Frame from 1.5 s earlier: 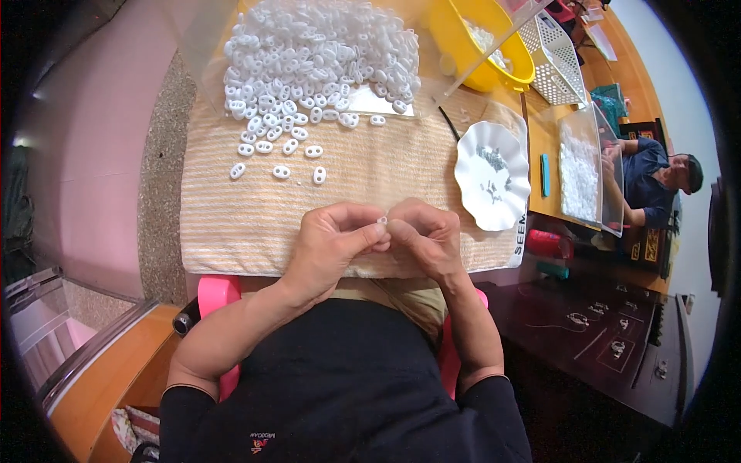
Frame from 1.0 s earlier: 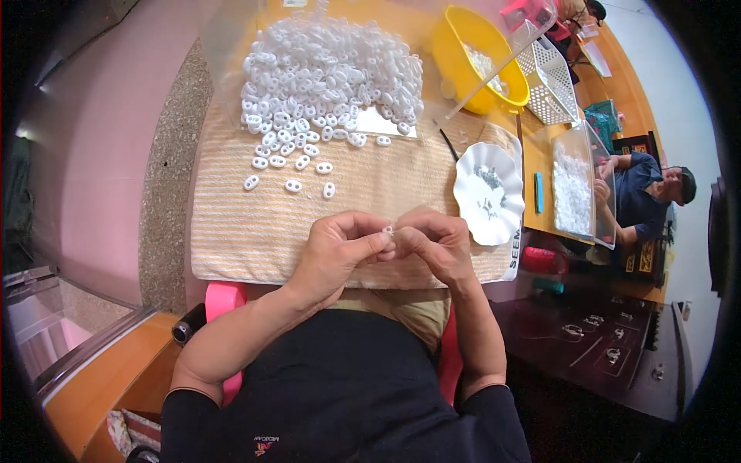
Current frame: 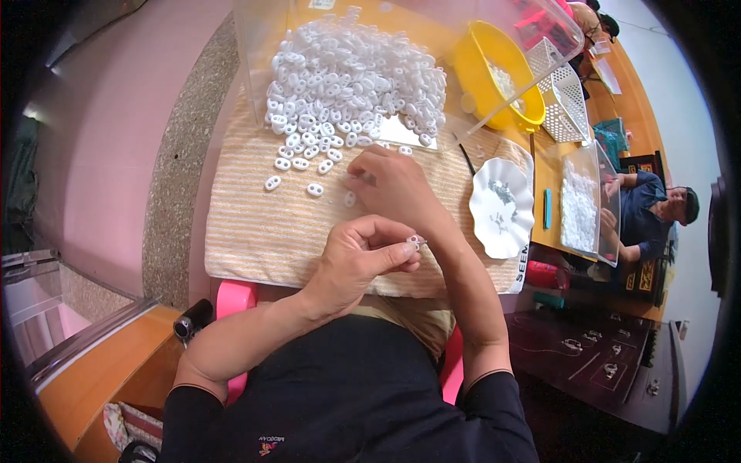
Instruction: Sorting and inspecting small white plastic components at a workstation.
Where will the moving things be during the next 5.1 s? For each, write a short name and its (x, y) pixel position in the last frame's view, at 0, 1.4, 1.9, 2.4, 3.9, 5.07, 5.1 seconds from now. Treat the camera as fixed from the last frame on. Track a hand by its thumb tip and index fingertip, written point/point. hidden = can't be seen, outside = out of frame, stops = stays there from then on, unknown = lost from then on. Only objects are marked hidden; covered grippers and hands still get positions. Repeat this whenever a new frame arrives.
small translucent plastic insert: (415, 242) (413, 244) (411, 244) (413, 243) (388, 223) stops
left hand: (407, 248)/(411, 236) (406, 249)/(410, 238) (407, 247)/(411, 239) (405, 246)/(410, 237) (384, 226)/(385, 217) stops
right hand: (355, 181)/(357, 171) (400, 207)/(393, 187) (395, 209)/(390, 194) (396, 214)/(393, 202) (404, 231)/(400, 209) (398, 233)/(392, 215) (399, 234)/(392, 215)

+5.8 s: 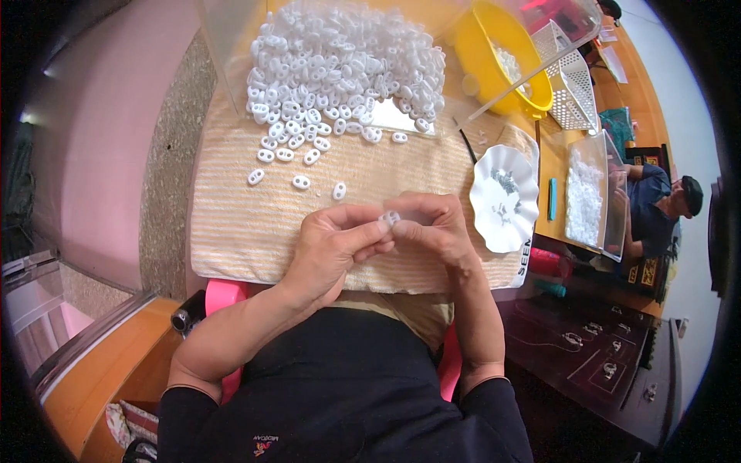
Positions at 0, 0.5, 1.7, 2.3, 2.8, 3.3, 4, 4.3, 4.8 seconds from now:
small translucent plastic insert: (386, 219) (393, 216) (390, 222) (388, 223) (386, 219) (464, 192) (551, 164) (587, 154) hidden
white oval two-hole plastic shell: (393, 218) (398, 216) (394, 222) (392, 223) (392, 220) (514, 176) (551, 164) (587, 154) hidden
left hand: (380, 225)/(385, 214) (378, 218)/(386, 211) (380, 218)/(375, 222) (378, 218)/(374, 221) (372, 211)/(372, 217) (374, 218)/(373, 217) (381, 225)/(378, 224) stops
right hand: (396, 228)/(387, 210) (395, 224)/(388, 202) (389, 227)/(383, 212) (385, 230)/(377, 209) (388, 235)/(387, 210) (499, 186)/(513, 174) (542, 168)/(552, 157) (579, 151)/(587, 144) (499, 129)/(506, 122)

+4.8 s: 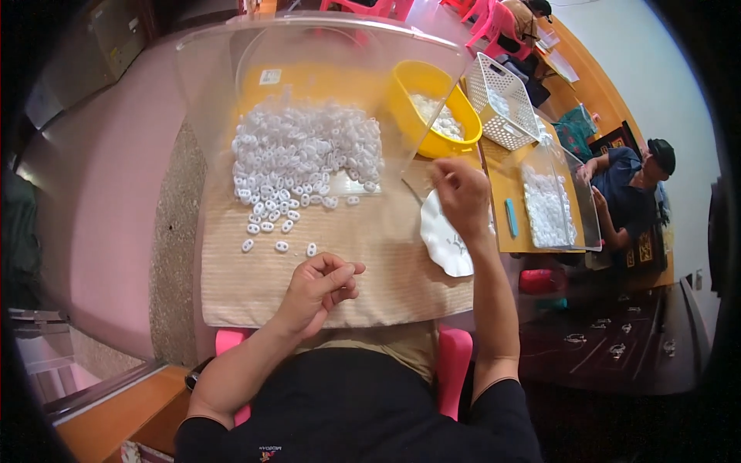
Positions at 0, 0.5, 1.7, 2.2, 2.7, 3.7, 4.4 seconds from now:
right hand: (431, 171)/(436, 164) (353, 208)/(355, 199) (323, 212)/(320, 202) (295, 215)/(289, 202) (307, 220)/(303, 216) (311, 197)/(309, 186) (348, 180)/(342, 173)

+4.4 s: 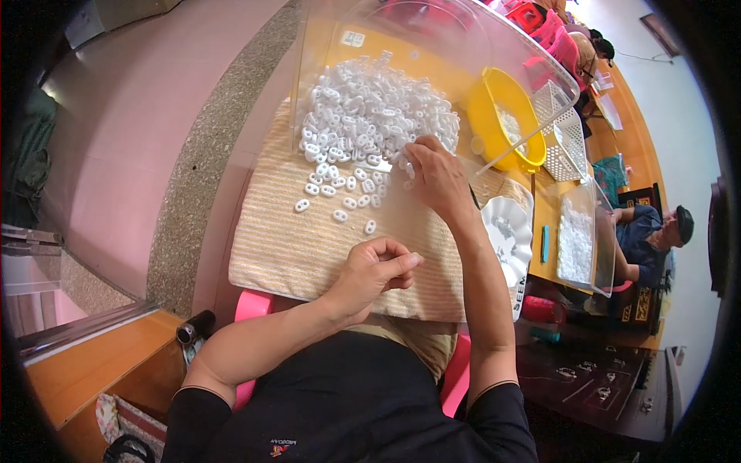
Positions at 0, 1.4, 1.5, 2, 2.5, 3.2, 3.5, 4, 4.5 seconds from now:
left hand: (416, 258)/(409, 258) (414, 258)/(409, 258) (414, 258)/(409, 258) (414, 260)/(410, 258) (414, 260)/(409, 259) (414, 260)/(409, 260) (413, 259)/(409, 259) (414, 259)/(410, 258) (403, 245)/(401, 243)
right hand: (415, 164)/(409, 155) (426, 158)/(421, 154) (428, 156)/(424, 156) (420, 155)/(417, 149) (404, 154)/(411, 153) (410, 156)/(416, 154) (413, 154)/(413, 155) (408, 157)/(410, 147) (419, 202)/(415, 195)

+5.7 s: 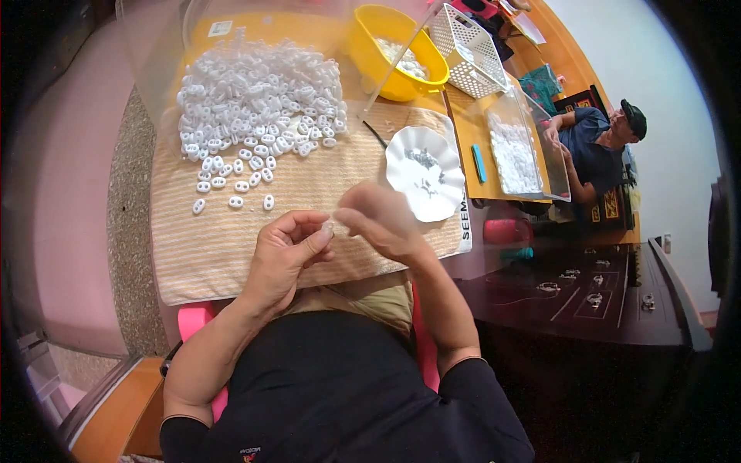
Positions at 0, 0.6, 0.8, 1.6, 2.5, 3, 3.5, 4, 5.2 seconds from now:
right hand: (341, 211)/(347, 206) (422, 180)/(419, 171) (421, 180)/(418, 174) (358, 212)/(357, 212) (336, 227)/(334, 227) (334, 227)/(332, 228) (333, 226)/(333, 228) (333, 225)/(333, 228) (331, 220)/(328, 228)

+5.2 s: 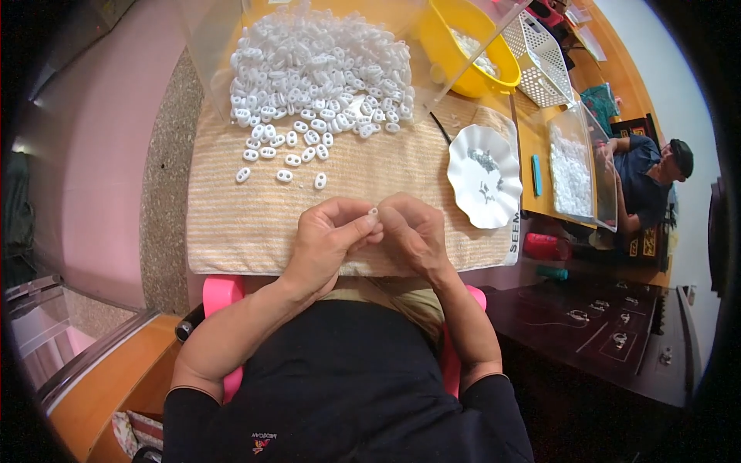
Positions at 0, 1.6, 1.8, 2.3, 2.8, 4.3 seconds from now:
right hand: (385, 210)/(380, 217) (374, 128)/(374, 115) (373, 126)/(376, 115) (375, 130)/(378, 121) (376, 136)/(378, 124) (388, 142)/(387, 130)

